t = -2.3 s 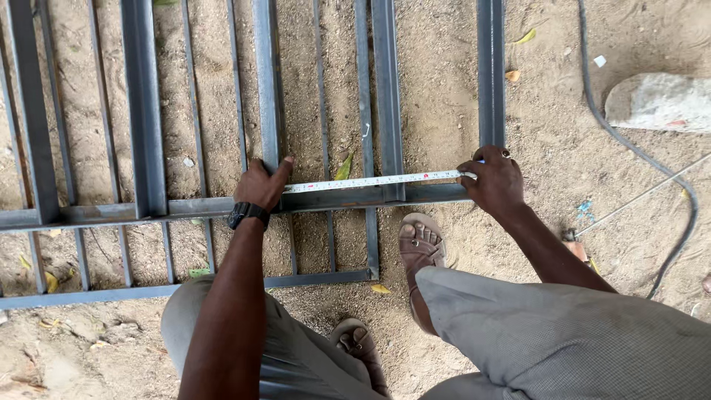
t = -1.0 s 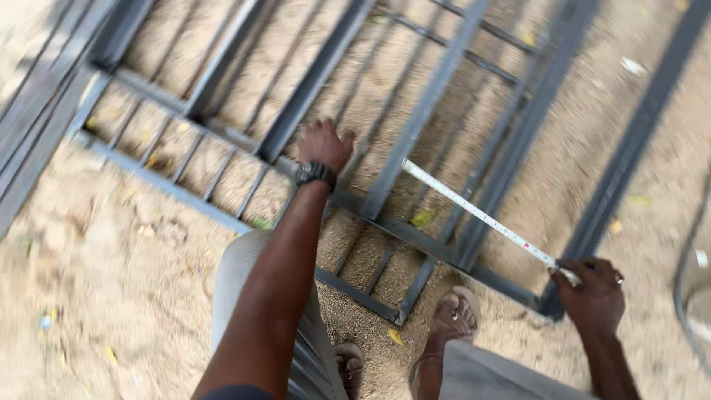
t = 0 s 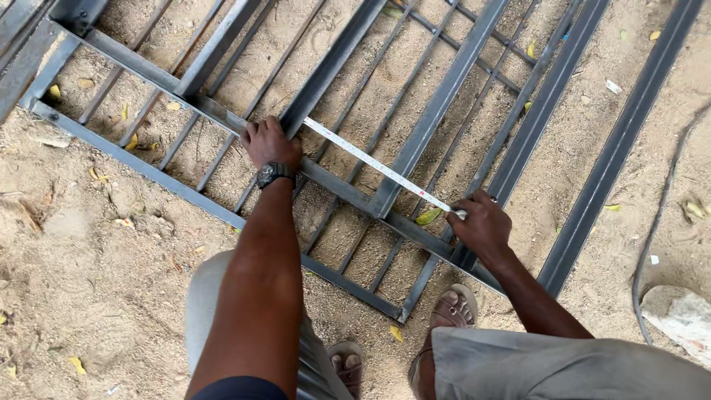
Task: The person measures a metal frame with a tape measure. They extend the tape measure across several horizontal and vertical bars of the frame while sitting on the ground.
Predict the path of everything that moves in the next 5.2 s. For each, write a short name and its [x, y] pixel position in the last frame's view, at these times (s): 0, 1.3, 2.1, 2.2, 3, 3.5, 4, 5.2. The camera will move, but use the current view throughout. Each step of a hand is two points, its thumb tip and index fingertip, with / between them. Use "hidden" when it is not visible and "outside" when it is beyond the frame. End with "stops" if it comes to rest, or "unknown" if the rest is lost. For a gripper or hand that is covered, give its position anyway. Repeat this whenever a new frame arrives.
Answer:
white tape measure: [389, 172] [399, 172] [436, 165] [468, 147] [319, 146] [289, 147] [289, 142] [187, 85]
left hand: [295, 142]/[276, 126] [297, 125]/[289, 131] [294, 122]/[280, 114] [260, 135]/[251, 127] [197, 122]/[155, 94] [183, 107]/[164, 82] [186, 109]/[168, 83] [187, 118]/[164, 94]
right hand: [449, 216]/[454, 209] [457, 217]/[466, 210] [496, 210]/[508, 200] [536, 195]/[549, 182] [374, 200]/[381, 189] [344, 191]/[351, 184] [344, 190]/[353, 186] [243, 136]/[256, 128]

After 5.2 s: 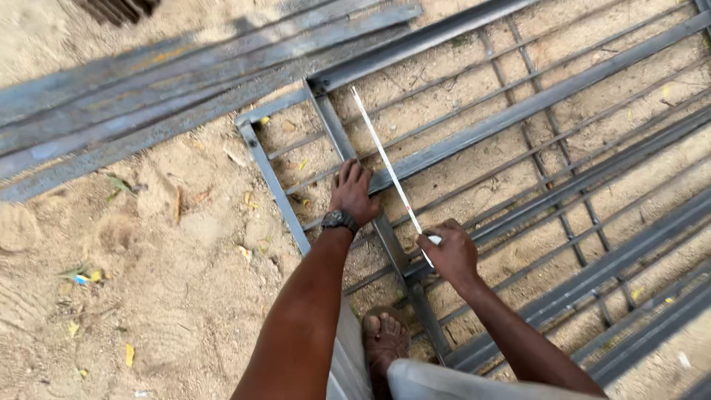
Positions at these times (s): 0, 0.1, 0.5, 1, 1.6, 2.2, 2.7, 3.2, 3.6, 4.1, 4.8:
white tape measure: [392, 174] [386, 170] [386, 165] [391, 160] [572, 293] [539, 288] [527, 368] [522, 378] stops
left hand: [376, 199]/[368, 170] [375, 200]/[367, 169] [379, 198]/[369, 168] [381, 195]/[375, 165] [473, 289]/[467, 248] [482, 219]/[475, 215] [496, 299]/[488, 292] [490, 310]/[484, 303] stops
right hand: [417, 242]/[425, 237] [417, 237]/[424, 233] [414, 234]/[422, 232] [419, 228]/[426, 225] [477, 255]/[469, 256] outside/[504, 384] outside outside outside outside outside

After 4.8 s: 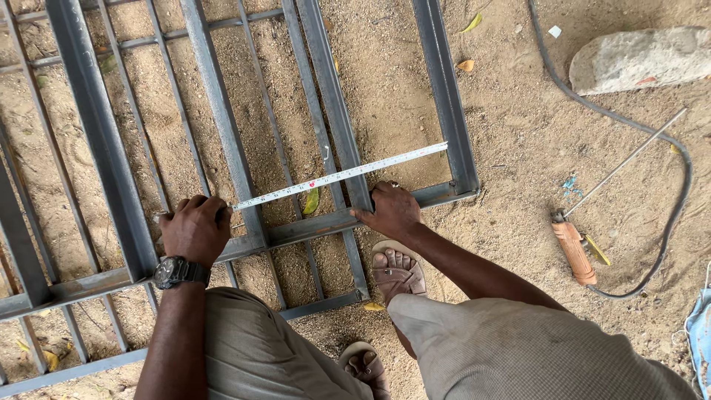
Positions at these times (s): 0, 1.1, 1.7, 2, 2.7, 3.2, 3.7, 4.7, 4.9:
white tape measure: [331, 178] [375, 182] [365, 203] [365, 204] [361, 206] [360, 207] [363, 204] [324, 180] [272, 198]
left hand: [226, 210]/[221, 209] [322, 219]/[324, 214] [263, 210]/[246, 222] [259, 212]/[250, 222] [259, 211]/[248, 219] [258, 211]/[246, 217] [258, 211]/[246, 218] [131, 229]/[109, 228] [123, 252]/[75, 252]
right hand: [352, 214]/[375, 209] [463, 192]/[455, 180] [449, 197]/[450, 186] [445, 195]/[446, 184] [444, 199]/[444, 188] [445, 198]/[442, 188] [447, 196]/[445, 186] [407, 185]/[408, 174] [360, 197]/[360, 183]

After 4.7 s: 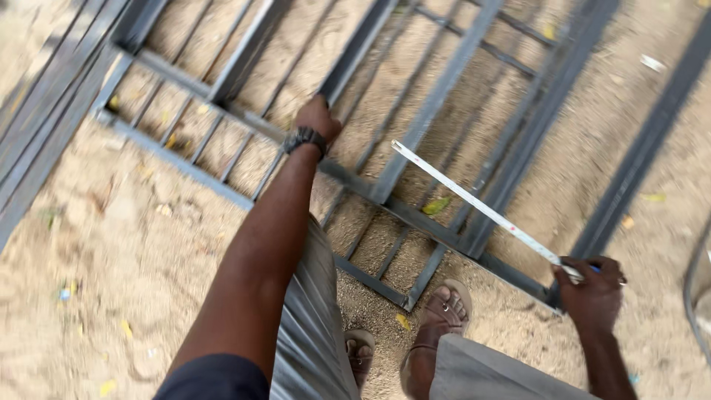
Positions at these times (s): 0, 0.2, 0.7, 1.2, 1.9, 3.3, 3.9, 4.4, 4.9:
white tape measure: [487, 210] [443, 188] [424, 185] [420, 182] [409, 177] [427, 175] [540, 113] [677, 119] [559, 108]
left hand: [342, 125]/[329, 113] [325, 134]/[301, 109] [320, 151]/[299, 128] [327, 144]/[304, 129] [321, 134]/[306, 122] [334, 124]/[311, 107] [340, 117]/[312, 93] [335, 80]/[294, 44] [398, 94]/[383, 39]
right hand: [556, 270]/[564, 263] [513, 245]/[523, 236] [496, 237]/[504, 228] [490, 237]/[500, 229] [482, 230]/[490, 221] [499, 235]/[507, 227] [562, 214]/[577, 209] [626, 238]/[642, 238] [557, 225]/[568, 225]

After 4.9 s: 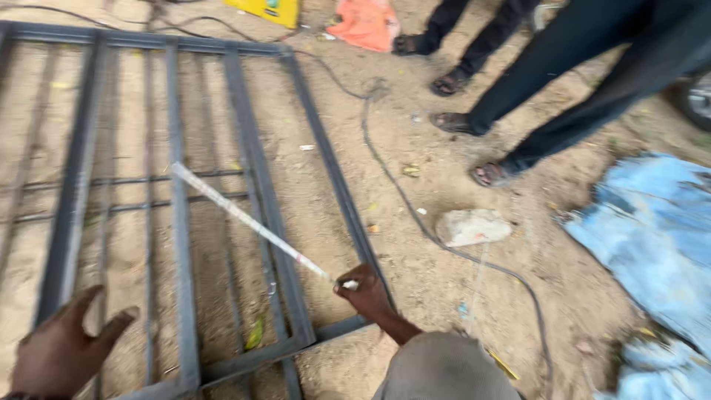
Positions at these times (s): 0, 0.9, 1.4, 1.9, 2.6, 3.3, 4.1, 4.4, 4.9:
white tape measure: [264, 232] outside outside [242, 349] [206, 322] [243, 343] [224, 347] [210, 348] [200, 352]
right hand: [335, 288]/[341, 282] [195, 382]/[197, 366] outside/[282, 390] outside outside/[253, 393] [312, 320]/[311, 310] [292, 329]/[293, 316] [281, 329]/[283, 318] [276, 333]/[278, 323]

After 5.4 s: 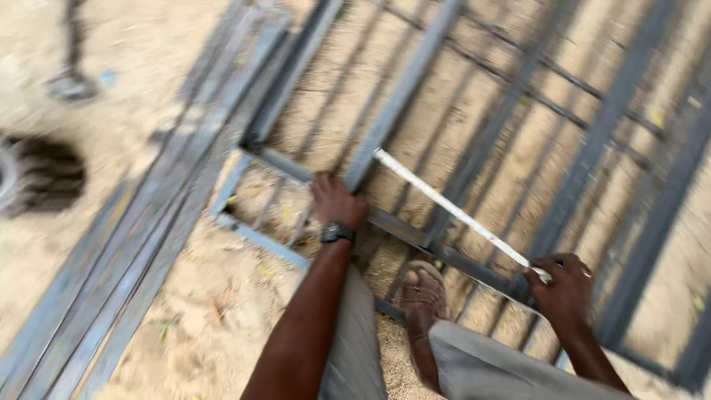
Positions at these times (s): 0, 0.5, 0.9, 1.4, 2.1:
white tape measure: [462, 216] [361, 179] [350, 173] [349, 173] [372, 152]
right hand: [521, 271]/[530, 263] [427, 223]/[435, 214] [415, 217]/[422, 210] [411, 218]/[418, 211] [432, 213]/[437, 205]

